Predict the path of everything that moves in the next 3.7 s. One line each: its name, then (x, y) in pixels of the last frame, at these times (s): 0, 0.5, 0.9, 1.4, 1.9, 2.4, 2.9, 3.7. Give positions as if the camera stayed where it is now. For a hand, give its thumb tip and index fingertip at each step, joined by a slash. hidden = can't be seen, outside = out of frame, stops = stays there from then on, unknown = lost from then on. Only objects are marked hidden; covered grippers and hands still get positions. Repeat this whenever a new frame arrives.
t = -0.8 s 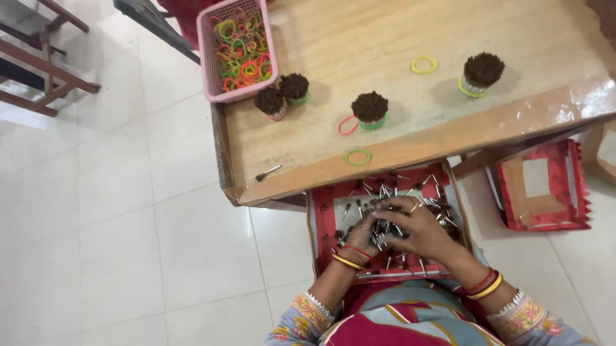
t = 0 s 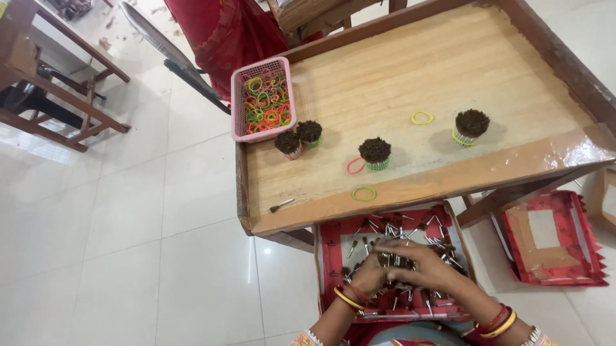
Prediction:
bunch of small metal brush heads with dark bristles: (393, 264) (391, 255) (392, 273) (391, 270) (394, 261) (393, 272) (348, 203) (384, 272)
left hand: (401, 270)/(397, 240) (401, 263)/(395, 240) (401, 265)/(404, 243) (401, 268)/(404, 246) (405, 265)/(381, 223) (398, 255)/(399, 241) (351, 209)/(350, 187) (394, 280)/(394, 266)
right hand: (391, 291)/(374, 251) (400, 254)/(394, 248) (391, 286)/(376, 240) (388, 287)/(374, 240) (393, 268)/(381, 260) (386, 286)/(375, 250) (388, 217)/(382, 187) (397, 270)/(388, 259)

